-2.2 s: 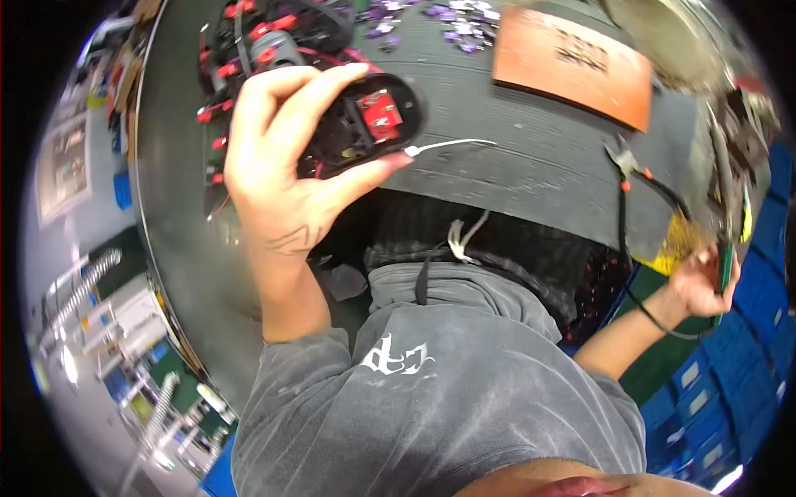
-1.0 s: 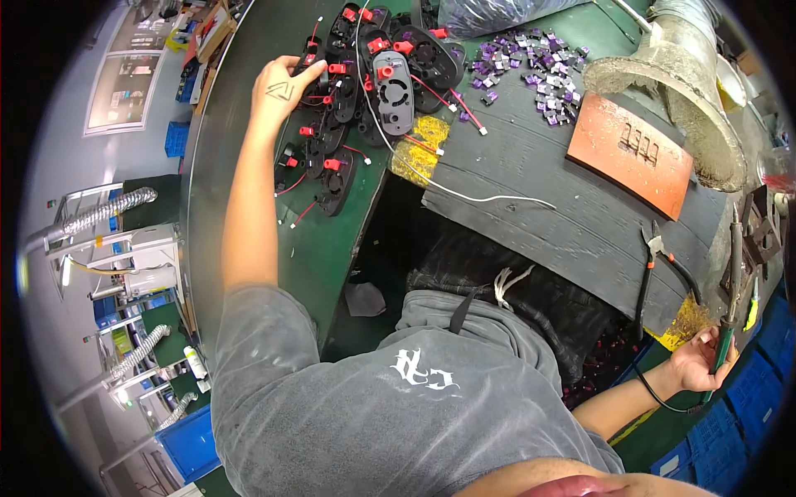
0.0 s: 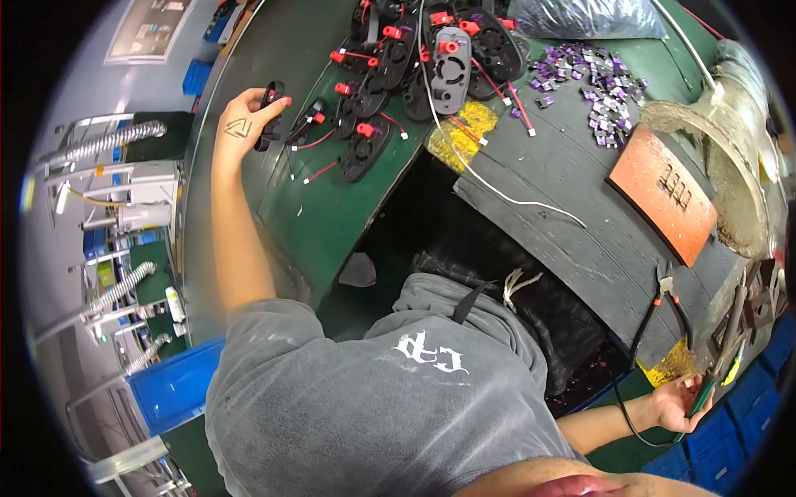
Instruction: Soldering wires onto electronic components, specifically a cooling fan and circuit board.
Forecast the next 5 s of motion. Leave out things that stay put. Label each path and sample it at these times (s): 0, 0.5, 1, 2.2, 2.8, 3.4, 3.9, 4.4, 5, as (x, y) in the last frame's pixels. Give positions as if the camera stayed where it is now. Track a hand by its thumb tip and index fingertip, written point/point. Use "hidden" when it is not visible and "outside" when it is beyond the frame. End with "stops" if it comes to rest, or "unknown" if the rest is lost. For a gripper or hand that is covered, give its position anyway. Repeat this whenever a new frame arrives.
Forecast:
green-handled soldering iron: (719, 364) (724, 358) (728, 347) (729, 348) (728, 352) (723, 359) (720, 360) stops
black oval fan housing: (270, 114) (281, 211) (283, 214) (283, 214) hidden hidden hidden hidden hidden
black oval fan housing: (364, 149) (364, 149) (364, 149) (364, 149) (350, 151) (436, 166) (319, 168) (296, 203) (296, 203)
black oval fan housing: (450, 71) (450, 71) (450, 71) (450, 71) (450, 71) (450, 71) (450, 71) (452, 72) (468, 119)
left hand: (285, 102)/(271, 98) (289, 212)/(283, 195) (302, 138)/(297, 105) (356, 171)/(334, 132) (315, 145)/(352, 151) (367, 130)/(430, 161) (317, 191)/(302, 160) (461, 71)/(436, 33) (430, 89)/(486, 24)

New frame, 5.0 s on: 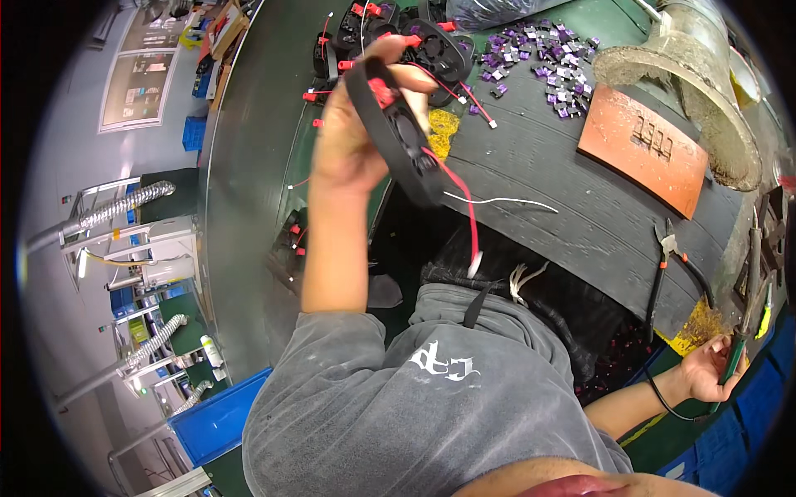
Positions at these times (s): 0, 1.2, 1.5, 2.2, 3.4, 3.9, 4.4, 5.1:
green-handled soldering iron: (746, 317) (743, 318) (744, 320) (745, 320) (689, 347) (680, 332) (676, 329) (673, 327)
solder wire: (466, 200) (466, 200) (466, 200) (466, 200) (632, 169) (516, 117) (533, 124) (521, 128)
black oval fan housing: (396, 130) (606, 208) (609, 188) (612, 183) (622, 186) stops
left hand: (358, 114)/(399, 37) (619, 210)/(592, 214) (624, 186)/(614, 173) (587, 204)/(621, 158) (583, 145)/(615, 142) (598, 172)/(622, 169) (604, 180)/(629, 178) (601, 178)/(626, 175)
right hand: (735, 379)/(743, 350) (731, 387)/(741, 354) (732, 386)/(741, 353) (732, 386)/(742, 354) (679, 443)/(703, 394) (681, 419)/(697, 370) (677, 415)/(694, 368) (671, 417)/(691, 370)

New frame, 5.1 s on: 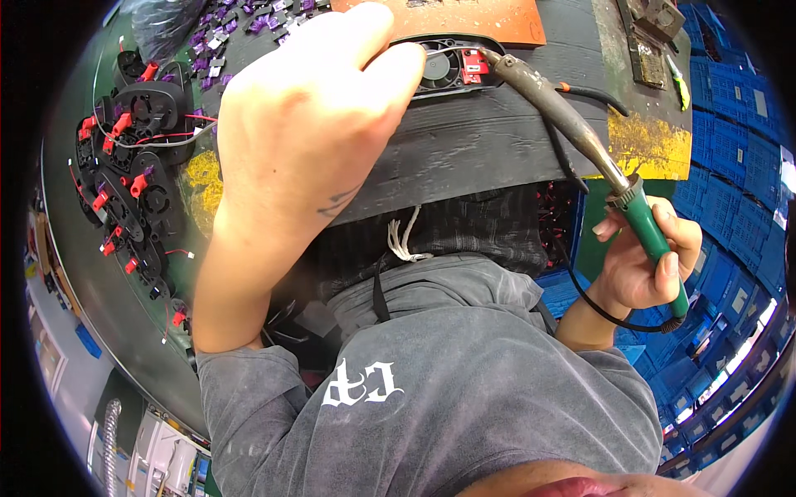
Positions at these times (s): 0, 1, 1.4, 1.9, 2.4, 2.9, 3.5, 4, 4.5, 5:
green-handled soldering iron: (613, 174) (615, 176) (617, 179) (631, 184) (620, 190) stops
solder wire: (201, 133) (210, 127) (203, 132) (184, 164) (215, 157) (225, 148) (223, 150) (219, 153) (214, 156) (228, 154)
left hand: (405, 74)/(436, 47) (406, 76)/(440, 48) (415, 67)/(442, 43) (404, 69)/(437, 49) (432, 97)/(461, 74) (433, 96)/(461, 74) (421, 89)/(446, 68) unknown
right hand: (676, 267)/(666, 207) (675, 272)/(666, 211) (674, 271)/(669, 212) (687, 284)/(681, 223) (677, 284)/(670, 225) stops

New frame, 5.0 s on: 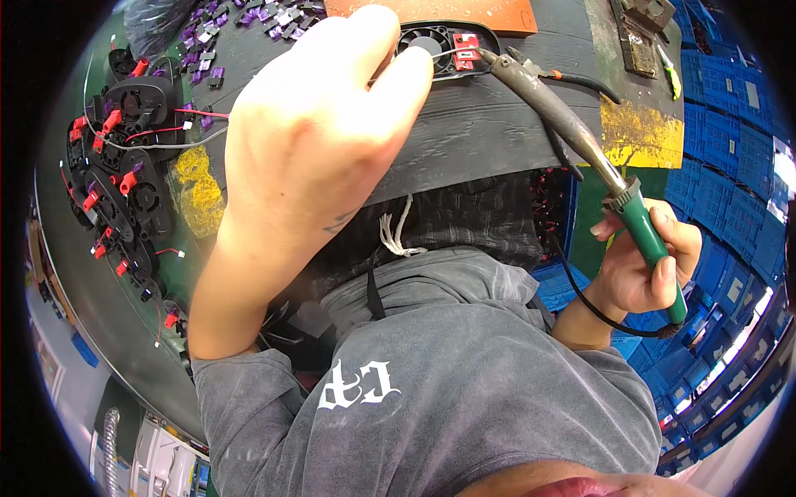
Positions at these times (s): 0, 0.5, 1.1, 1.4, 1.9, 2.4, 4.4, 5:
solder wire: (211, 137) (194, 142) (168, 156) (166, 159) (175, 161) hidden (210, 147) (209, 147)
left hand: (421, 83)/(453, 59) (417, 75)/(448, 47) (388, 61)/(411, 30) (384, 60)/(409, 32) (394, 85)/(427, 63) unknown

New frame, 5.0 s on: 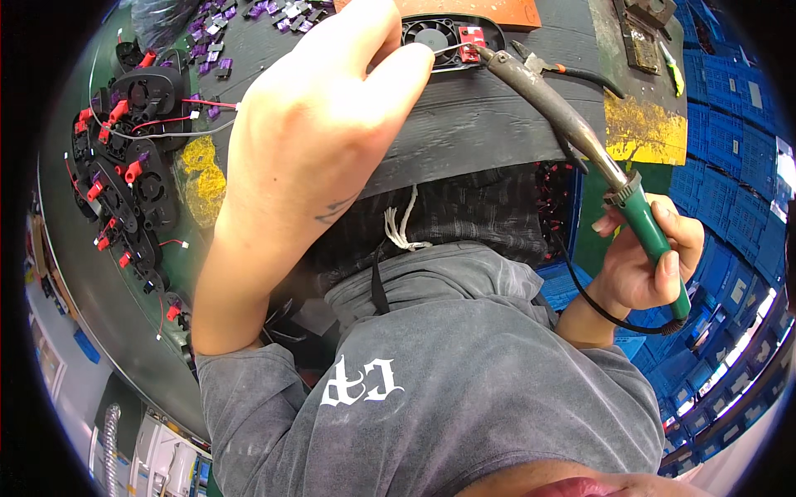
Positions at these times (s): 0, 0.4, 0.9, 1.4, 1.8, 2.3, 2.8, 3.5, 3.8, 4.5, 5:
green-handled soldering iron: (612, 171) (611, 171) (612, 171) (614, 172) (613, 171) (615, 171) (619, 171) (645, 137) (645, 102) (644, 94) (638, 72)
solder wire: (218, 129) (218, 129) (220, 130) (225, 130) (223, 133) (196, 139) (187, 145) (200, 132) (205, 126) (129, 243) (78, 389)
black oval fan housing: (432, 43) (432, 43) (432, 43) (432, 43) (432, 43) (432, 43) (432, 43) (430, 44) (428, 46) (293, 134) (82, 363)
left hand: (413, 73)/(444, 49) (412, 76)/(444, 53) (410, 78)/(446, 52) (414, 83)/(455, 58) (420, 82)/(453, 56) (407, 58)/(426, 26) (401, 62)/(415, 43) (395, 91)/(381, 14) (400, 84)/(385, 24) (283, 193)/(235, 133) unknown
right hand: (672, 261)/(663, 199) (672, 260)/(664, 199) (672, 263)/(664, 202) (675, 262)/(664, 202) (673, 259)/(664, 198) (676, 262)/(665, 201) (680, 264)/(670, 203) (697, 206)/(680, 165) (685, 168)/(673, 133) (679, 151)/(667, 120) (677, 132)/(658, 99)

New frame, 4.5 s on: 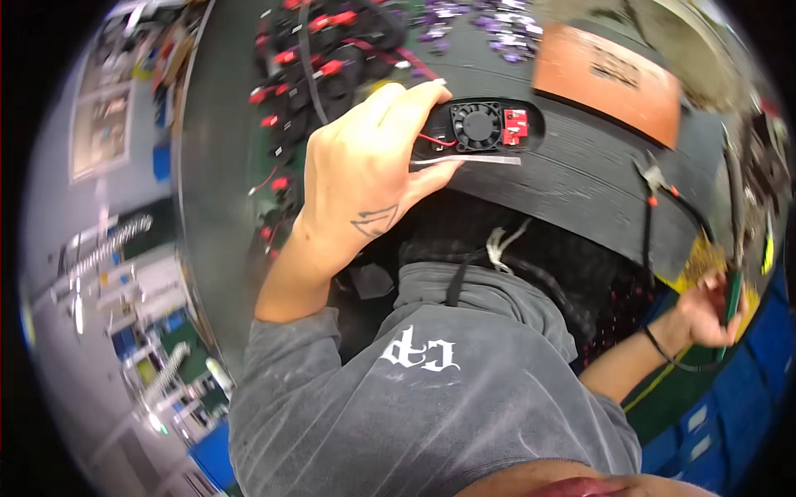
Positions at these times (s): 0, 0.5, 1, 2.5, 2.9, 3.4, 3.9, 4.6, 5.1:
green-handled soldering iron: (735, 255) (739, 232) (746, 230) (744, 230) (742, 229) (737, 231) (725, 237) (732, 231) (734, 235)
solder wire: (318, 109) (180, 159) (241, 199) (269, 164) (259, 166) (239, 116) outside (236, 163) (269, 140)
black oval fan housing: (473, 127) (209, 144) (268, 191) (267, 201) stops
black oval fan housing: hidden (274, 149) (274, 149) (274, 149) (269, 142) (256, 130) (484, 103) (250, 154) (271, 170)
left hand: (441, 158)/(439, 101) (214, 168)/(177, 116) (254, 203)/(254, 165) (275, 160)/(267, 143) (267, 159)/(261, 147) (235, 166)/(238, 135) (405, 118)/(417, 95) (249, 169)/(242, 159) (282, 145)/(273, 129)
right hand: (737, 322)/(742, 288) (744, 303)/(744, 265) (750, 299)/(749, 259) (748, 299)/(747, 262) (747, 301)/(746, 265) (741, 301)/(742, 264) (732, 307)/(735, 269) stops

